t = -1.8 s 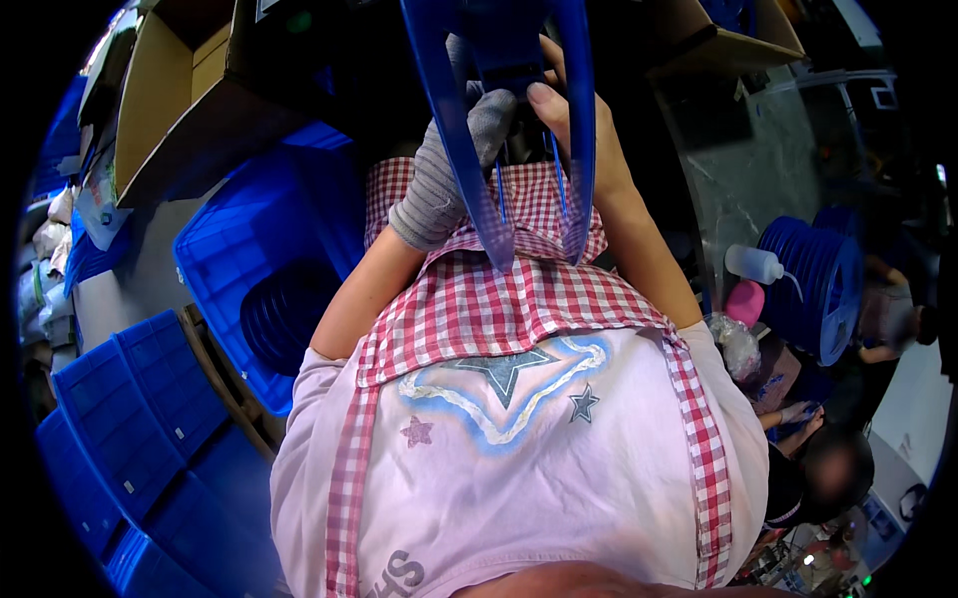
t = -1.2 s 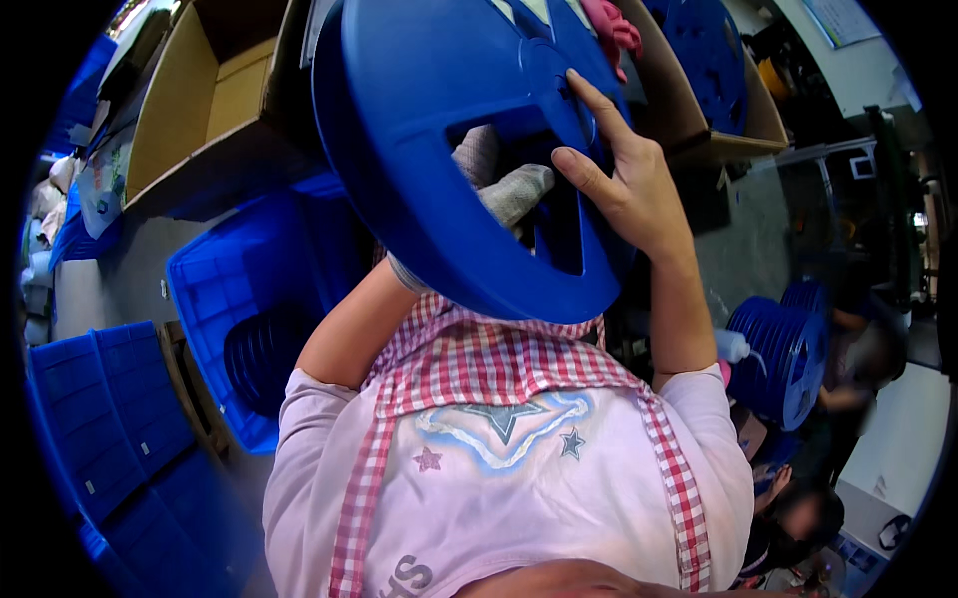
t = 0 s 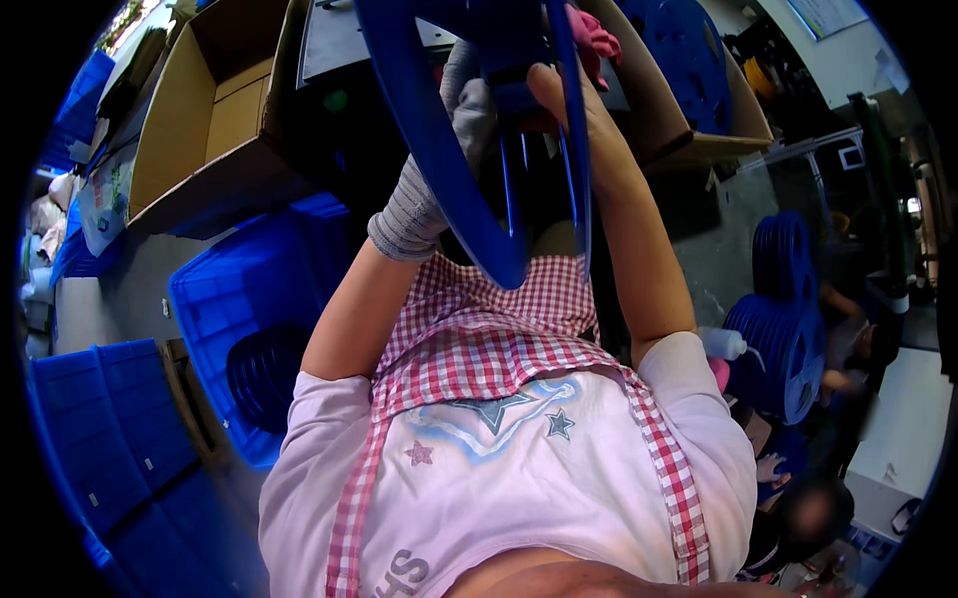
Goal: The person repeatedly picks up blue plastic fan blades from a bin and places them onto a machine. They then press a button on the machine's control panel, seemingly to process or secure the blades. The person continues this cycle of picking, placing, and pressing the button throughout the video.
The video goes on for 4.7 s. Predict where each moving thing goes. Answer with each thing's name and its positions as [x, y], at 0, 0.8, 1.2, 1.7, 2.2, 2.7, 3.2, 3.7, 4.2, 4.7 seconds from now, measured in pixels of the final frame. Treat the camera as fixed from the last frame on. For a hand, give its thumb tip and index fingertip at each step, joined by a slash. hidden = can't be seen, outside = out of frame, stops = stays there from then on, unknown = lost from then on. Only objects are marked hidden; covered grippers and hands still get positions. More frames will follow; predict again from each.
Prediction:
blue plastic reel half: [457, 52] [445, 24] [435, 16] outside outside outside outside outside outside hidden
blue plastic reel half: [561, 52] outside outside outside outside outside outside outside outside hidden
blue plastic reel half: hidden hidden hidden hidden [717, 66] [709, 78] [722, 90] [678, 38] [734, 77] [712, 163]
blue plastic reel half: hidden hidden hidden hidden hidden hidden hidden hidden [783, 54] [754, 52]
left hand: [489, 121]/[475, 67] [352, 32]/[362, 21] [351, 27]/[363, 11] [329, 94]/[288, 59] [338, 114]/[307, 67] [348, 193]/[348, 157] [369, 164]/[372, 135] [400, 79]/[412, 38] outside unknown
right hand: [531, 79]/[536, 20] outside outside [546, 10]/outside [613, 53]/[634, 22] [679, 55]/[712, 82] [739, 77]/[732, 83] [674, 48]/[695, 64] [796, 50]/[774, 44] [735, 163]/[684, 138]

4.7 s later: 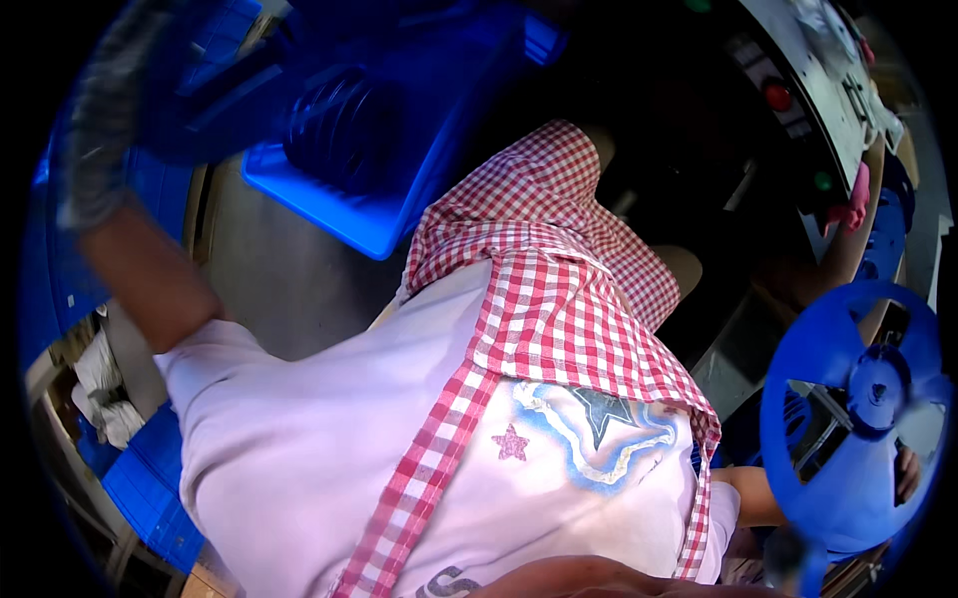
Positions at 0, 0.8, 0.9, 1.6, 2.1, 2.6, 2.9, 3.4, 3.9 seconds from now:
blue plastic reel half: [876, 392] [796, 232] [806, 246] [862, 256] [812, 340] [833, 246] [815, 166] [682, 122] [807, 180]
blue plastic reel half: [936, 352] [939, 298] [936, 313] [839, 398] [756, 363] [868, 322] [846, 219] [840, 257] [844, 265]
right hand: [877, 405]/[872, 344] [894, 368]/[879, 228] [893, 379]/[881, 239] [812, 417]/[829, 358] [765, 383]/[772, 312] [816, 305]/[866, 271] [783, 232]/[851, 227] [800, 269]/[831, 242] [809, 270]/[828, 223]

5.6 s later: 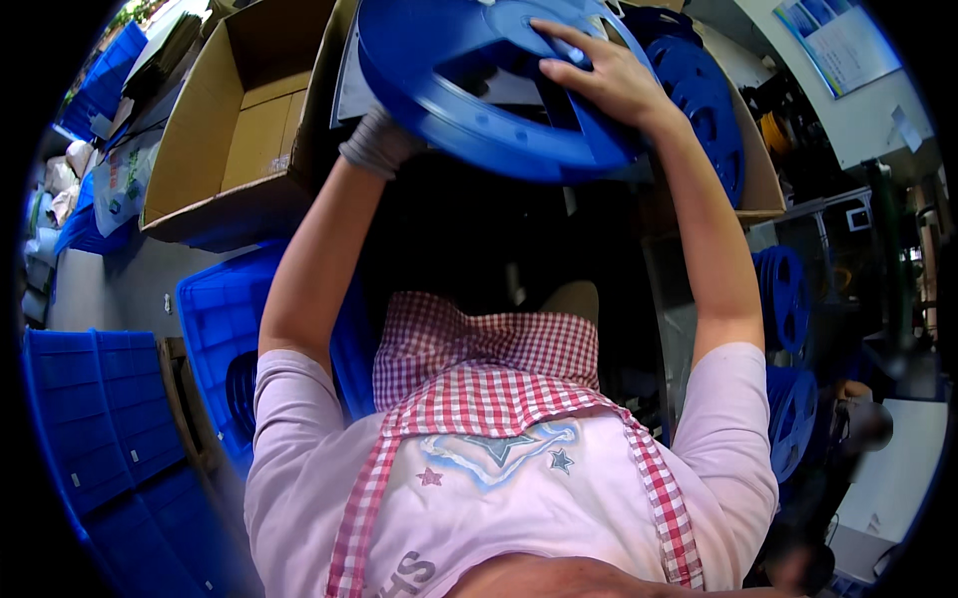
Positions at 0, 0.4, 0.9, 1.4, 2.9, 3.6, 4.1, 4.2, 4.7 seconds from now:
blue plastic reel half: [494, 75] [465, 27] [469, 35] [464, 29] [464, 29] [471, 6] [253, 348] [241, 403] [303, 398]
blue plastic reel half: [521, 30] outside [469, 7] [467, 0] [467, 0] outside [234, 348] [225, 405] [288, 399]
blue plastic reel half: hidden hidden hidden hidden [705, 127] [819, 161] [807, 217] [789, 198] [561, 223]
left hand: [426, 79]/[463, 51] [402, 46]/[407, 29] [417, 46]/[429, 40] [376, 112]/[350, 80] [411, 158]/[433, 117] outside unknown
right hand: [541, 71]/[545, 20] [489, 7]/outside [487, 6]/outside [526, 25]/outside [659, 104]/[678, 113] [845, 207]/[840, 191] [847, 355]/[843, 336] [844, 342]/[838, 323] [721, 291]/[710, 278]

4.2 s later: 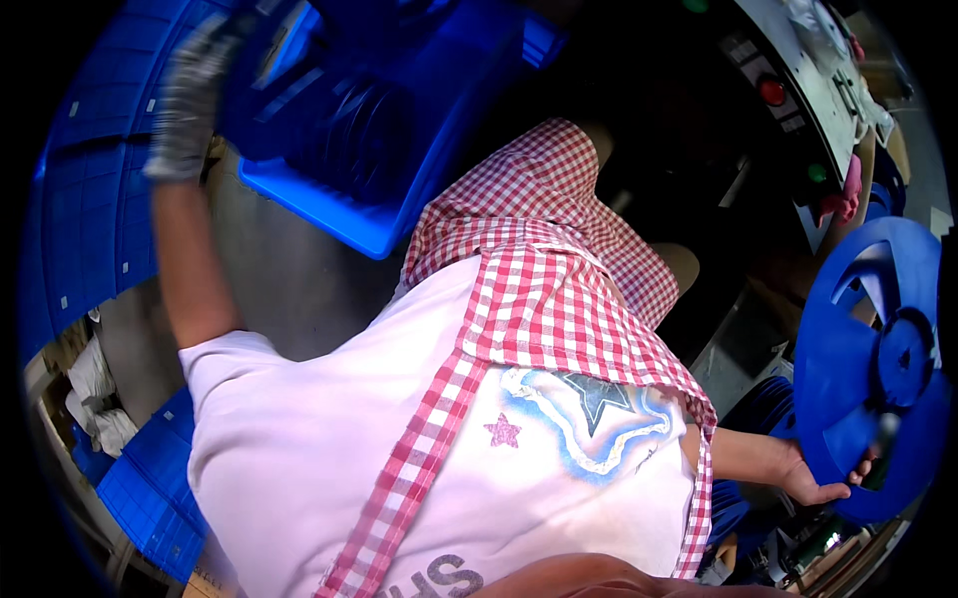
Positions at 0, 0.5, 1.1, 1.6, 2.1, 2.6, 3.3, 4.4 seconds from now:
blue plastic reel half: [322, 75] [360, 137] hidden hidden hidden hidden hidden hidden
blue plastic reel half: [307, 60] [347, 128] hidden hidden hidden hidden hidden hidden
blue plastic reel half: [901, 359] [783, 190] [774, 212] [765, 232] [792, 223] [777, 316] [804, 201] [764, 194]
blue plastic reel half: hidden hidden [789, 291] [805, 282] [809, 319] [751, 354] [788, 283] [810, 253]
left hand: [227, 47]/[233, 26] [347, 133]/[341, 124] [664, 106]/[656, 117] [763, 209]/[756, 157] [719, 263]/[787, 240] [668, 278]/[676, 356] [759, 229]/[836, 258] [753, 231]/[770, 162]
right hand: [848, 491]/[852, 475] [854, 357]/[848, 341] [836, 417]/[843, 354] [660, 293]/[716, 268] [757, 341]/[734, 290] [763, 370]/[760, 298] [781, 337]/[790, 275] [783, 258]/[800, 223]

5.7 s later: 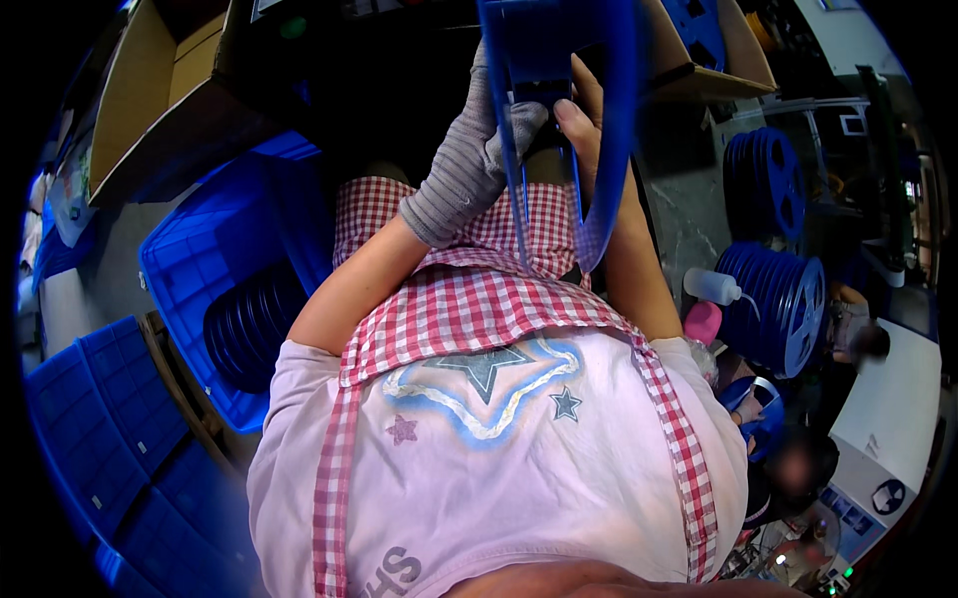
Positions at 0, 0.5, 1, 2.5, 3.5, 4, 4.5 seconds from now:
blue plastic reel half: [509, 60] [441, 66] outside outside outside outside [149, 351]
blue plastic reel half: [591, 60] [548, 33] outside outside outside outside [124, 354]
blue plastic reel half: hidden hidden hidden [714, 20] outside [829, 94] [823, 69]
left hand: [539, 121]/[503, 53] [522, 105]/[520, 49] outside [289, 45]/[259, 8] outside outside [73, 437]/[60, 401]
right hand: [559, 106]/[561, 54] [554, 93]/[574, 20] outside outside [751, 3]/[750, 7] [880, 246]/[875, 217] [899, 246]/[891, 210]

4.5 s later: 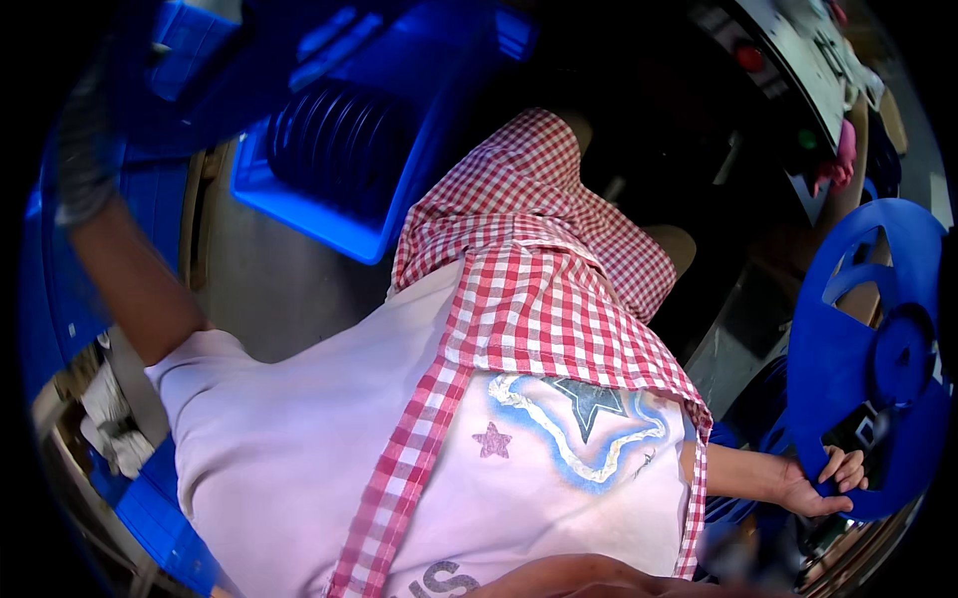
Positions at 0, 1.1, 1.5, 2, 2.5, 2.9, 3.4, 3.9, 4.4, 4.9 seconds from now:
blue plastic reel half: [262, 52] [367, 159] hidden hidden hidden hidden hidden hidden hidden hidden
blue plastic reel half: [239, 33] [351, 153] hidden hidden hidden hidden hidden hidden hidden hidden
blue plastic reel half: [903, 356] [778, 202] [731, 200] [735, 203] [793, 224] [796, 273] [788, 281] [827, 340] [836, 270] [786, 114]
blue plastic reel half: hidden hidden hidden [850, 362] [774, 224] [747, 272] [750, 297] [739, 289] [709, 277] [785, 160]
right hand: [847, 508]/[862, 483] [851, 406]/[859, 341] [845, 391]/[829, 301] [728, 377]/[807, 357] [629, 284]/[675, 247] [738, 303]/[730, 245] [754, 285]/[735, 230] [773, 313]/[756, 242] [778, 278]/[763, 218] [746, 179]/[776, 159]

